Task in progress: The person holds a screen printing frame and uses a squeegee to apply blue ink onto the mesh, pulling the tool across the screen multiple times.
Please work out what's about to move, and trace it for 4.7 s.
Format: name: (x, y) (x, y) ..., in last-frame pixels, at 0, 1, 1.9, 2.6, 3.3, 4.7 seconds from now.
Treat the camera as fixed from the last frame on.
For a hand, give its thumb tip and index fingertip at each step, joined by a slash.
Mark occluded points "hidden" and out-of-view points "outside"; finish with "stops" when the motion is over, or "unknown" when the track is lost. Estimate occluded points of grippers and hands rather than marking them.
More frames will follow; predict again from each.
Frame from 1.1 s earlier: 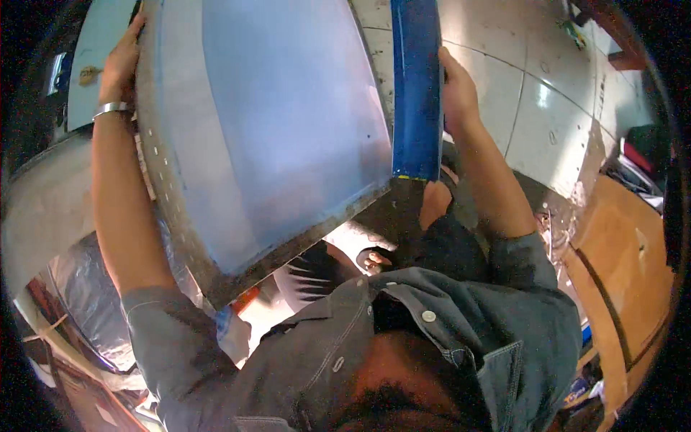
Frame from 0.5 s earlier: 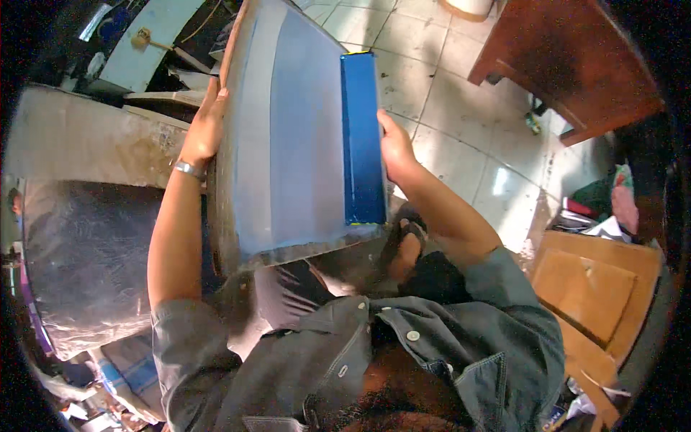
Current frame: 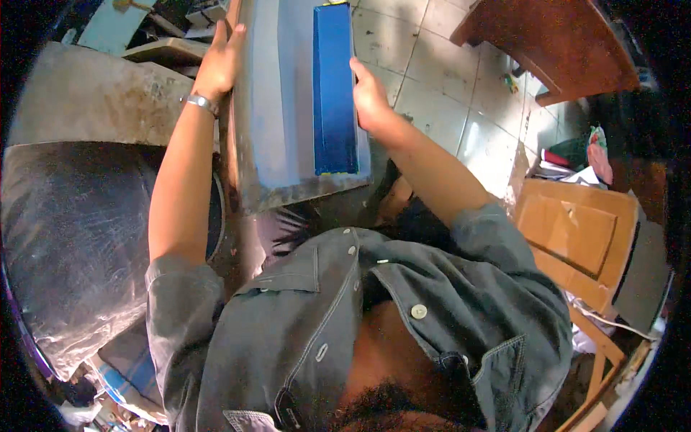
wooden screen printing frame: (289, 92) (282, 100) (280, 104) (277, 107) (281, 106) (285, 106)
blue scoop coater (squeegee): (335, 86) (313, 91) (307, 93) (303, 93) (304, 90) (302, 85)
left hand: (241, 23)/(221, 20) (240, 20)/(223, 21) (234, 25)/(218, 26) (231, 31)/(218, 27) (231, 29)/(224, 27) (234, 18)/(237, 16)
right hand: (351, 57)/(333, 62) (325, 63)/(314, 69) (318, 61)/(311, 66) (314, 57)/(311, 65) (312, 54)/(307, 68) (307, 38)/(302, 62)

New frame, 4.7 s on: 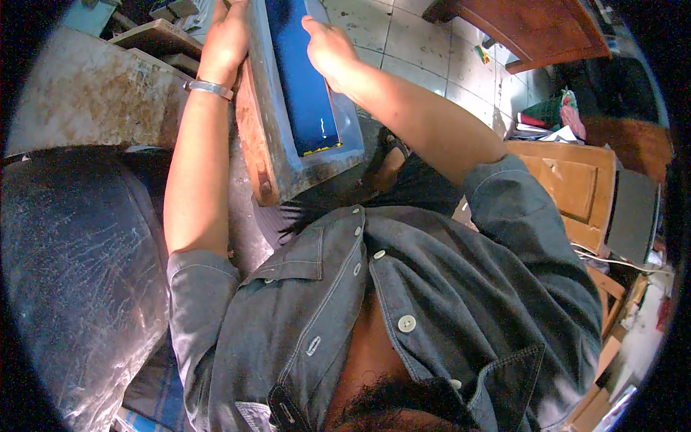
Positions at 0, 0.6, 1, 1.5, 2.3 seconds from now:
wooden screen printing frame: (292, 86) (295, 81) (300, 79) stops
right hand: (308, 16)/(300, 41) (308, 11)/(298, 37) (310, 10)/(296, 31) (312, 6)/(294, 23) (311, 7)/(292, 18)

